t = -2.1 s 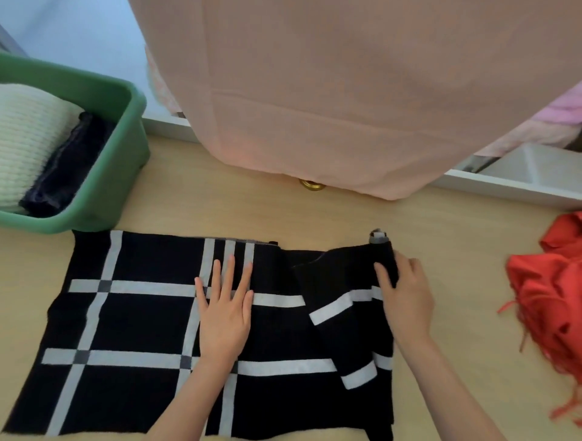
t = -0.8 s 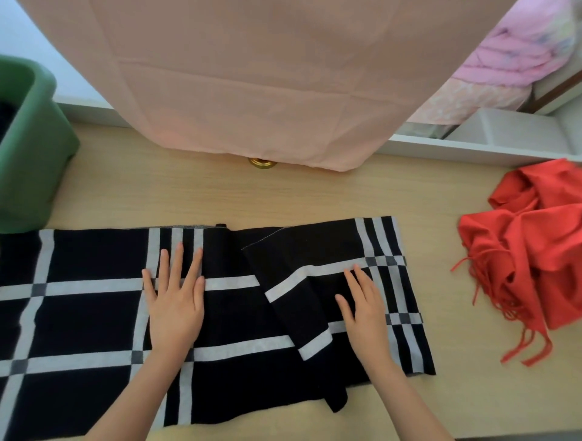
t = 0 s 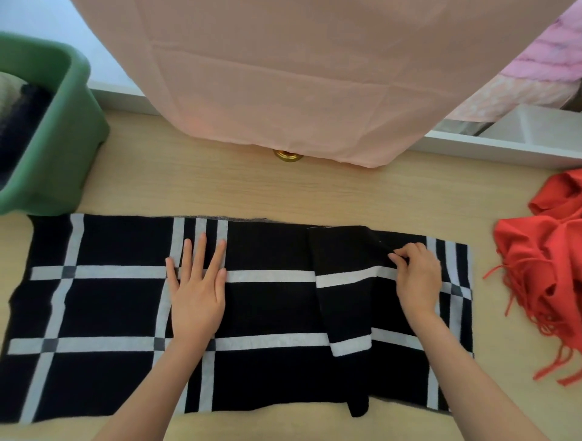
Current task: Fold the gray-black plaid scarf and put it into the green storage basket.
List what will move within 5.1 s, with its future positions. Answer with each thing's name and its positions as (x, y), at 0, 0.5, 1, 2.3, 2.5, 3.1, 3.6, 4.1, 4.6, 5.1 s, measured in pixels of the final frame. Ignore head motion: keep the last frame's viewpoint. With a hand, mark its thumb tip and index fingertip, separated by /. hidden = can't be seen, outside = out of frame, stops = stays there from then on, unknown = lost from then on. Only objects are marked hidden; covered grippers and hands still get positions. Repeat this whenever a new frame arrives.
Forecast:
gray-black plaid scarf: (241, 314) (256, 313) (261, 314) (260, 316) (262, 313) (275, 312) (279, 311) (282, 310) (291, 311) (301, 310)
left hand: (220, 269)/(216, 241) (221, 269)/(216, 241) (229, 271)/(225, 243) (299, 316)/(294, 282) (326, 296)/(317, 266) (318, 238)/(322, 221) (314, 220)/(311, 218) (345, 280)/(349, 255) (360, 279)/(358, 252) (360, 280)/(360, 252)
right hand: (393, 254)/(396, 258) (424, 252)/(426, 243) (419, 337)/(418, 314) (423, 302)/(443, 275) (407, 281)/(423, 254) (382, 229)/(379, 214) (386, 222)/(384, 218) (459, 269)/(468, 258) (446, 283)/(451, 288) (504, 274)/(506, 275)

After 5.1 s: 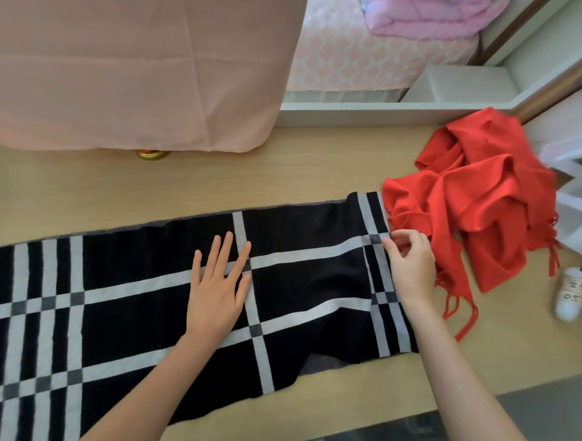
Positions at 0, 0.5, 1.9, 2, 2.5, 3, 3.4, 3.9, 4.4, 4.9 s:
gray-black plaid scarf: (173, 320) (185, 319) (194, 319) (194, 318) (196, 317) (184, 319) (178, 321) (181, 320) (190, 324) (182, 327)
left hand: (245, 273)/(243, 244) (262, 294)/(254, 262) (267, 296)/(259, 262) (266, 296)/(259, 262) (266, 296)/(259, 263) (244, 309)/(239, 273) (242, 308)/(237, 273) (254, 317)/(251, 283) (280, 331)/(278, 297) (339, 306)/(334, 296)
right hand: (386, 237)/(389, 238) (378, 314)/(383, 314) (373, 223)/(387, 222) (385, 217)/(393, 218) (387, 227)/(409, 227) (387, 292)/(398, 297) (388, 269)/(398, 271) (392, 328)/(406, 330) (397, 319)/(406, 315) (341, 327)/(330, 311)

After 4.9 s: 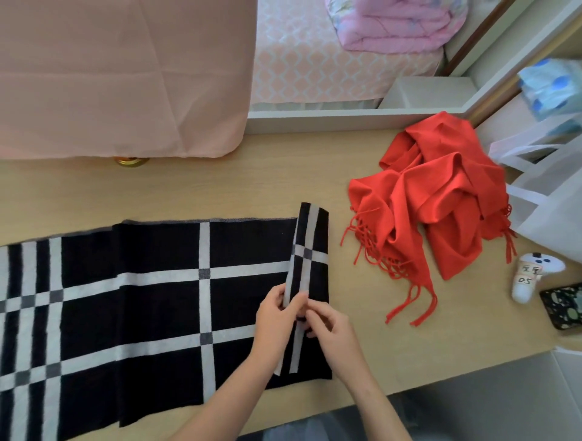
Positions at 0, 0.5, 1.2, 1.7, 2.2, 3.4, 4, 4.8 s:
gray-black plaid scarf: (155, 316) (129, 323) (12, 344) (19, 353) outside outside outside (73, 319)
left hand: (305, 292)/(301, 285) (270, 300)/(271, 285) (98, 326)/(100, 307) (76, 360)/(82, 353) outside outside outside (41, 371)/(22, 346)
right hand: (307, 312)/(296, 297) (286, 222)/(288, 202) (172, 235)/(183, 215) (130, 263)/(136, 247) (7, 240)/outside outside outside (13, 292)/(16, 250)

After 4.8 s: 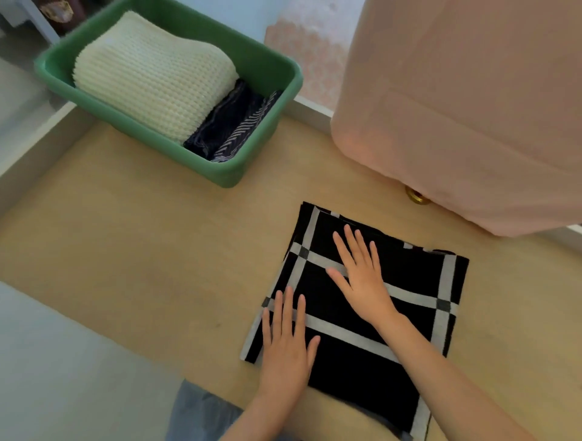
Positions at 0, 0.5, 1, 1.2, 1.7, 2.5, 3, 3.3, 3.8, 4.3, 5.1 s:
gray-black plaid scarf: (359, 314) (355, 312) (366, 315) (364, 315) (368, 316) (376, 319) (375, 320) (387, 322) (381, 321) (385, 323) (375, 320)
left hand: (314, 336)/(297, 301) (363, 296)/(362, 270) (369, 299)/(366, 269) (368, 300)/(366, 270) (370, 300)/(367, 269) (369, 300)/(368, 269) (369, 300)/(368, 269) (370, 300)/(369, 269) (370, 300)/(369, 269) (370, 300)/(365, 268) (425, 337)/(426, 303)
right hand: (329, 265)/(337, 232) (425, 316)/(430, 300) (428, 328)/(446, 306) (432, 334)/(442, 311) (445, 332)/(446, 334) (470, 283)/(460, 268) (526, 302)/(515, 289) (488, 362)/(491, 340) (474, 433)/(467, 408) (519, 437)/(522, 425) (458, 335)/(472, 313)

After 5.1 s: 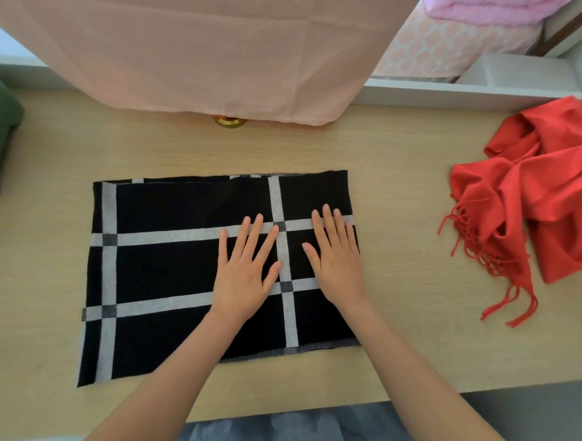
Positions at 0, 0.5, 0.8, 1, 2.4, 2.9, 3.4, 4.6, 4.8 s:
gray-black plaid scarf: (221, 270) (225, 270) (225, 269) (225, 269) (136, 274) (141, 278) (134, 277) (140, 284) (138, 286)
left hand: (277, 261)/(270, 227) (308, 272)/(298, 239) (381, 319)/(354, 290) (373, 319)/(354, 297) (99, 280)/(94, 278) (81, 280)/(85, 281) (81, 265)/(76, 262) (85, 346)/(84, 351) (99, 353)/(93, 318)
right hand: (308, 242)/(320, 214) (326, 202)/(333, 172) (332, 189)/(349, 172) (329, 189)/(334, 186) (186, 193)/(210, 173) (198, 207)/(211, 200) (192, 213)/(202, 204) (208, 308)/(219, 301) (198, 317)/(190, 278)

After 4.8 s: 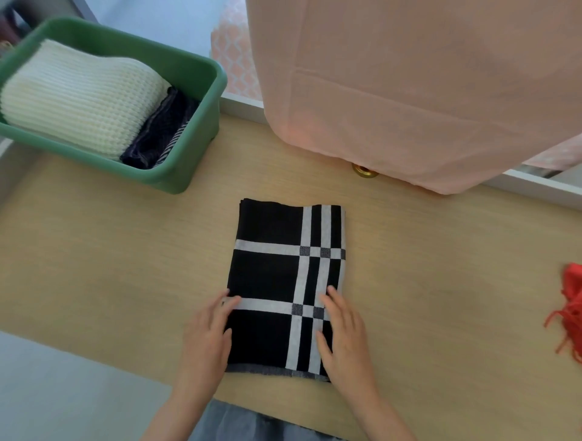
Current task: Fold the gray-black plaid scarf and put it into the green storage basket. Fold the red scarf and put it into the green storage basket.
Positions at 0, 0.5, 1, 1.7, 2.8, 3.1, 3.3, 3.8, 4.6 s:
gray-black plaid scarf: (286, 287) (285, 290) (294, 231) (290, 240) (141, 109) (150, 117) (142, 106) (158, 110) hidden
red fringed scarf: (572, 305) (572, 305) (572, 305) (572, 305) (572, 305) (572, 305) (572, 305) (572, 305) outside
left hand: (231, 331)/(237, 301) (213, 377)/(245, 340) (252, 201)/(249, 207) (257, 239)/(245, 232) (129, 142)/(118, 92) (146, 149)/(135, 119) (145, 117)/(137, 102) (344, 200)/(351, 196) (480, 310)/(475, 293)
right hand: (315, 329)/(319, 294) (335, 367)/(320, 333) (354, 206)/(345, 229) (331, 226)/(337, 221) (169, 83)/(142, 38) (160, 119)/(165, 77) (159, 109)/(165, 66) (391, 214)/(383, 198) (567, 357)/(575, 353)

